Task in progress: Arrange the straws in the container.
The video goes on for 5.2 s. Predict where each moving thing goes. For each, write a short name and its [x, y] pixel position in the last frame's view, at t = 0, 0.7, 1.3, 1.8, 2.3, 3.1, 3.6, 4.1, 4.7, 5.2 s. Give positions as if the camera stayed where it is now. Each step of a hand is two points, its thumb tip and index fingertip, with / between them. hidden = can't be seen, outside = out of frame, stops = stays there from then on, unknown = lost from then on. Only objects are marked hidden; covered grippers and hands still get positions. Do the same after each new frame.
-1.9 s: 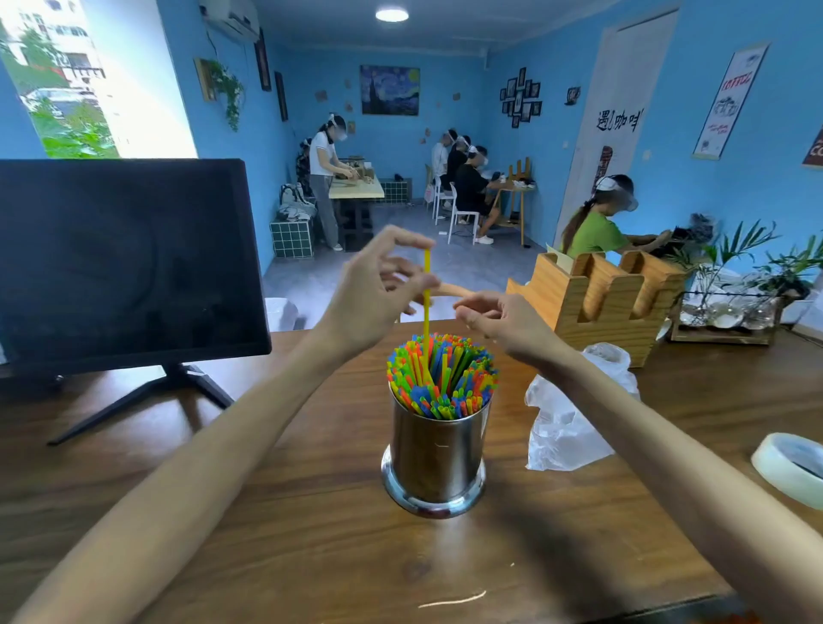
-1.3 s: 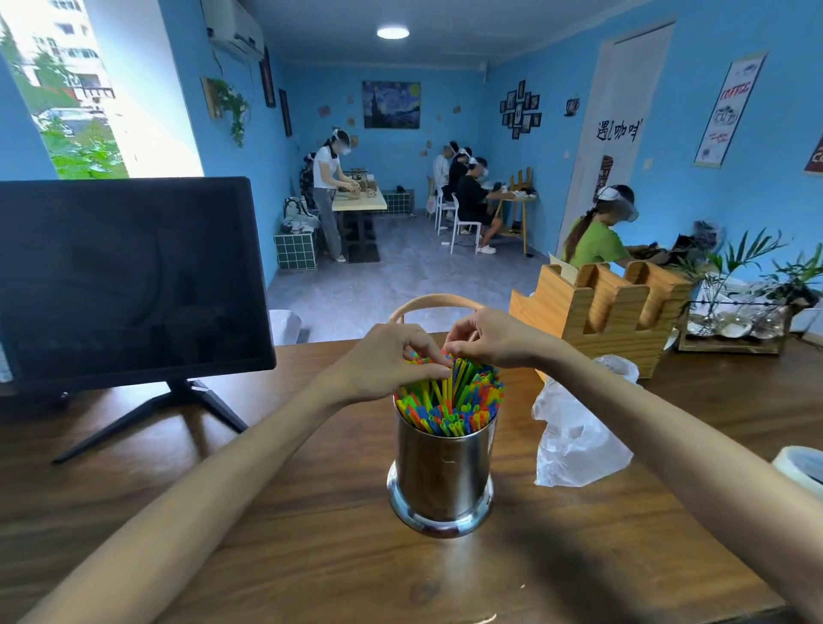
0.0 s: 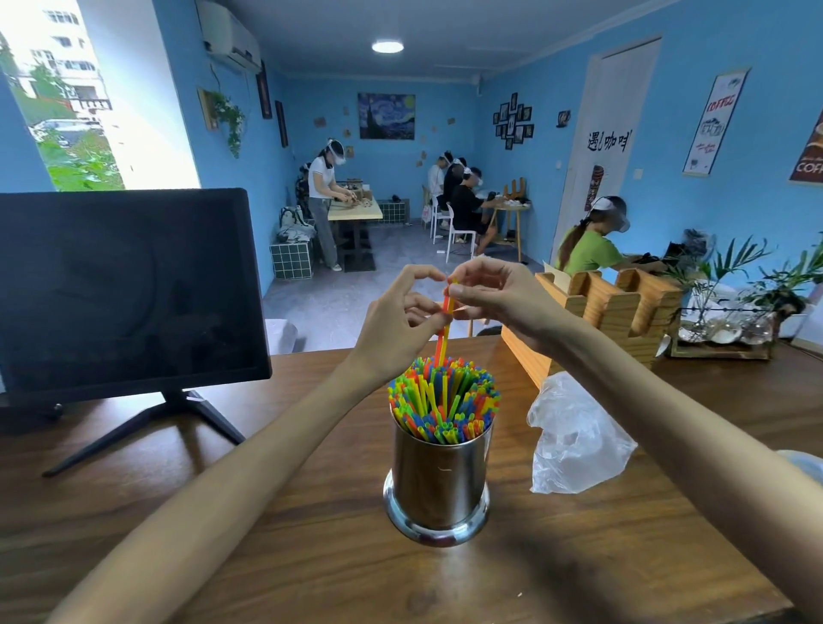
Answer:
red straw: [442, 327] [418, 306] [438, 273] [456, 315] [394, 240] [462, 332] hidden hidden hidden hidden
yellow straw: [447, 324] [453, 286] [431, 239] [428, 243] [406, 246] [468, 337] hidden hidden hidden hidden
left hand: [449, 314]/[446, 281] [417, 253]/[413, 226] [372, 258]/[359, 270] [409, 354]/[422, 353] [426, 281]/[431, 277] [453, 391]/[455, 384] [426, 350]/[428, 359] [445, 373]/[462, 354] [443, 374]/[465, 364] [431, 323]/[441, 308]
right hand: [453, 292]/[450, 285] [489, 231]/[490, 220] [501, 263]/[501, 273] [502, 251]/[512, 258] [448, 314]/[465, 321] [442, 312]/[451, 265] [452, 355]/[423, 360] [481, 350]/[470, 357] [454, 352]/[450, 361] [461, 280]/[457, 290]

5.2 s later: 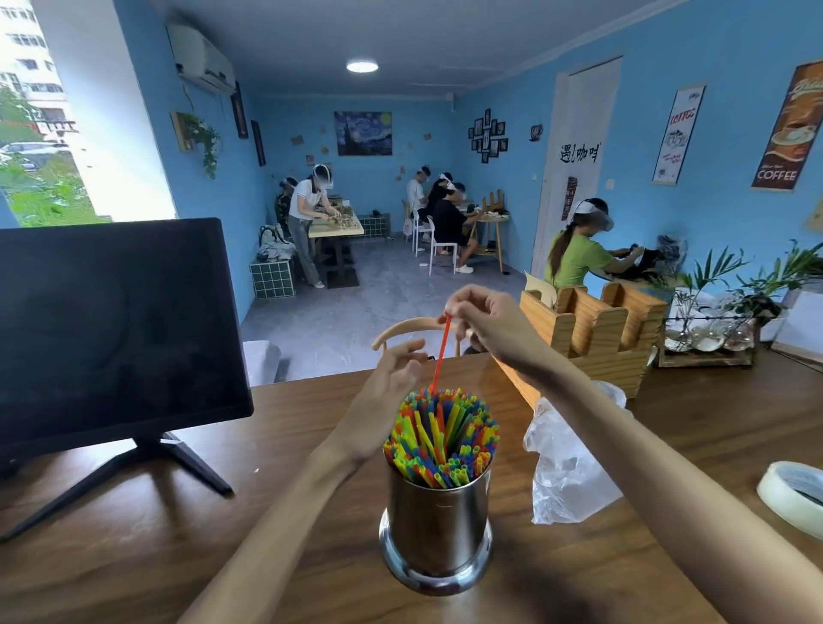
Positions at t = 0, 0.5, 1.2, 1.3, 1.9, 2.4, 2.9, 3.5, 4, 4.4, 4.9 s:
red straw: [441, 354] [430, 316] [440, 391] hidden hidden hidden hidden hidden hidden hidden hidden
yellow straw: hidden hidden hidden hidden hidden [451, 330] [384, 350] hidden hidden hidden hidden
blue straw: hidden hidden hidden hidden hidden hidden hidden hidden [457, 379] [465, 318] [376, 340]
left hand: [421, 357]/[431, 339] [395, 347]/[416, 351] [430, 386]/[441, 381] [432, 392]/[443, 390] [427, 384]/[442, 378] [441, 361]/[447, 370] [345, 323]/[356, 325] [435, 380]/[429, 370] [439, 382]/[441, 375] [431, 360]/[446, 366] [338, 308]/[337, 295]
right hand: [450, 308]/[446, 318] [495, 249]/[478, 238] [438, 363]/[423, 358] [448, 388]/[429, 385] [448, 372]/[458, 394] [464, 261]/[457, 284] [462, 378]/[441, 352] [448, 387]/[459, 406] [451, 349]/[468, 368] [498, 240]/[496, 265] [446, 385]/[448, 392]

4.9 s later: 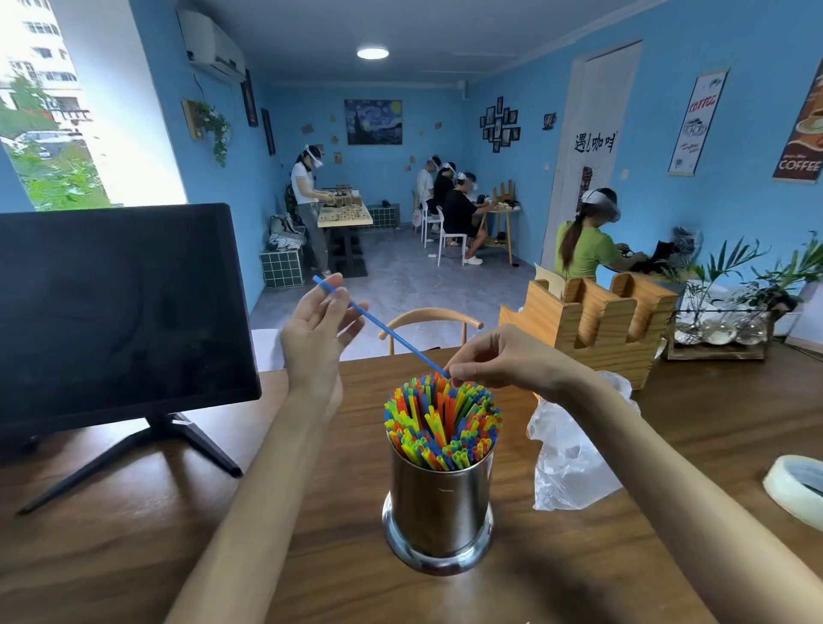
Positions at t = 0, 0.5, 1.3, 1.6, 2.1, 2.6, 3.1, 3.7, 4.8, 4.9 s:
blue straw: [381, 325] [427, 360] hidden hidden hidden hidden hidden hidden hidden hidden
blue straw: hidden hidden [474, 299] [418, 301] [399, 362] hidden hidden hidden hidden hidden
yellow straw: hidden hidden hidden hidden hidden hidden hidden [473, 296] [413, 352] [416, 351]
left hand: [344, 293]/[342, 280] [431, 360]/[435, 332] [424, 347]/[438, 352] [344, 299]/[343, 296] [398, 327]/[390, 311] [429, 373]/[429, 369] [431, 371]/[434, 368] [448, 347]/[447, 343] [421, 355]/[413, 282] [423, 359]/[417, 286]
right hand: [449, 370]/[451, 378] [453, 376]/[466, 391] [532, 234]/[519, 253] [492, 303]/[480, 305] [470, 364]/[475, 379] [465, 378]/[473, 383] [473, 379]/[473, 376] [526, 241]/[525, 230] [466, 389]/[463, 383] [467, 387]/[464, 383]

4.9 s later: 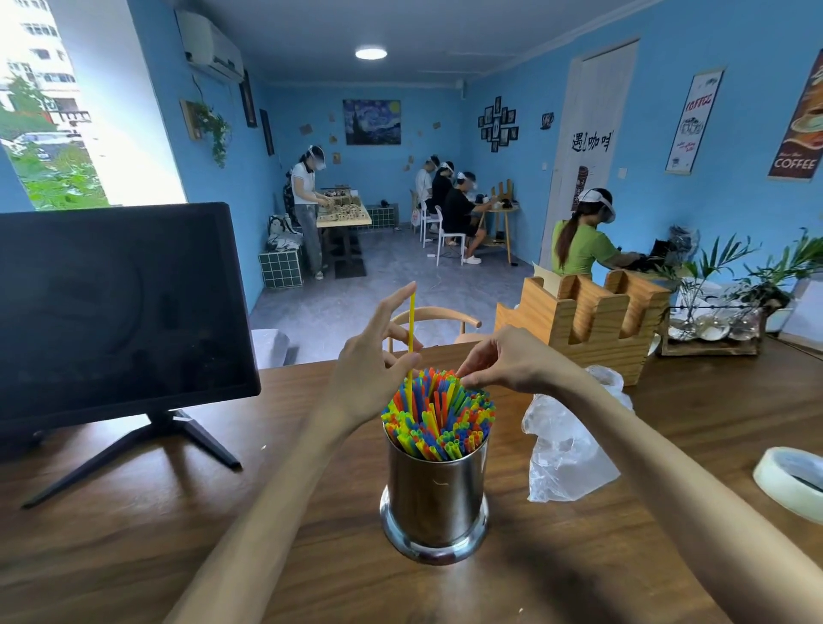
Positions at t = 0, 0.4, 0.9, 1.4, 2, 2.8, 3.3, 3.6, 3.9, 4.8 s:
yellow straw: [411, 345] [424, 371] [425, 375] [430, 377] [425, 381] [410, 390] [395, 387] stops
bunch of yellow and green straws: hidden hidden hidden [455, 373] [453, 375] [441, 371] [438, 350] [435, 339] [432, 320] [436, 296]
left hand: [419, 353]/[412, 281] [432, 384]/[435, 325] [432, 389]/[437, 337] [432, 392]/[442, 343] [449, 378]/[450, 352] [443, 378]/[435, 367] [442, 351]/[441, 343] [434, 334]/[440, 329] [428, 309]/[420, 298] [412, 309]/[409, 300]
right hand: [462, 381]/[459, 377] [462, 387]/[454, 379] [461, 389]/[454, 383] [458, 368]/[459, 363] [455, 365]/[456, 362] [434, 357]/[439, 354] [438, 318]/[439, 312] [434, 315]/[431, 296] [430, 285]/[437, 267] [447, 259]/[458, 244]

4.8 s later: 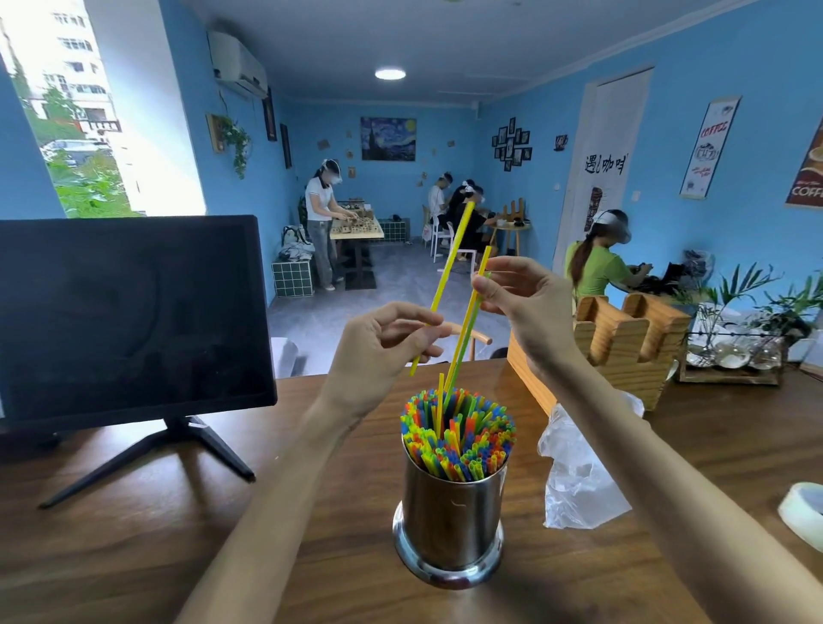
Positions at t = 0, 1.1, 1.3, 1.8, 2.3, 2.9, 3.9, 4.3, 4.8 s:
bunch of yellow and green straws: [462, 315] [402, 292] [429, 306] [461, 366] hidden hidden hidden hidden hidden
left hand: [440, 328]/[436, 319] [416, 301]/[418, 295] [440, 320]/[441, 308] [458, 408]/[459, 404] [438, 395]/[449, 391] [436, 397]/[442, 378] [446, 424]/[457, 436] [453, 426]/[458, 441] [455, 428]/[459, 444]
right hand: [474, 279]/[484, 265] [453, 372]/[474, 370] [449, 367]/[454, 342] [441, 349]/[444, 303] [457, 381]/[435, 379] [471, 405]/[445, 389] [474, 369]/[462, 362] [438, 386]/[438, 390] [440, 383]/[440, 380]

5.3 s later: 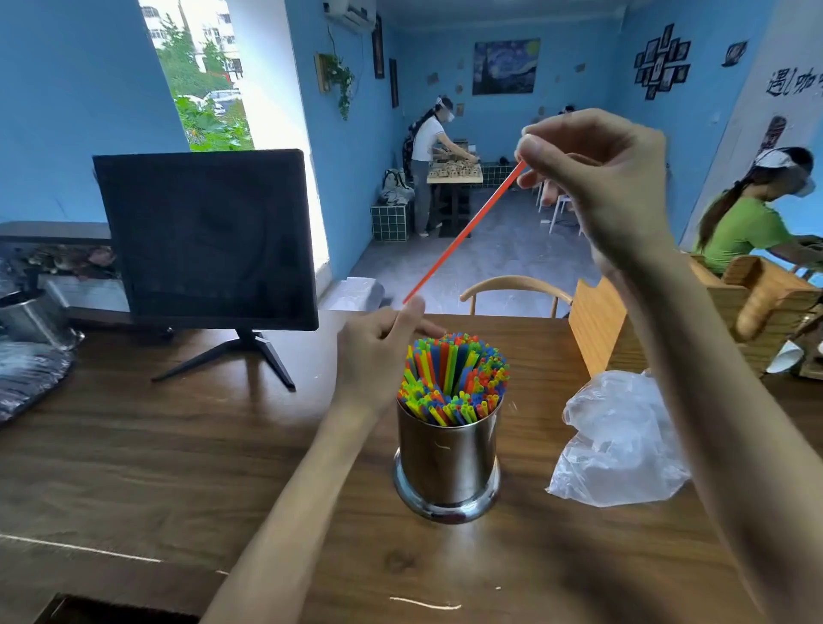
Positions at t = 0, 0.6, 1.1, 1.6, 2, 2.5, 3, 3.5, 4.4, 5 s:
red straw: [464, 233] [419, 302] hidden hidden hidden hidden hidden hidden hidden hidden
pair of blue and yellow straws: hidden hidden hidden hidden [444, 333] [458, 295] [386, 270] [428, 293] hidden hidden
left hand: [420, 289]/[439, 324] [432, 330]/[410, 236] [447, 362]/[446, 347] [452, 365]/[454, 356] [452, 366]/[452, 357] [437, 318]/[432, 300] [384, 268]/[399, 268] [438, 306]/[443, 300] [445, 351]/[442, 316] [444, 354]/[458, 340]
right hand: [522, 146]/[528, 139] [458, 326]/[450, 319] [448, 333]/[439, 335] [448, 333]/[437, 335] [439, 320]/[446, 322] [475, 241]/[470, 238] [474, 273]/[472, 270] [452, 324]/[453, 300] [463, 292]/[450, 296] [443, 326]/[454, 335]

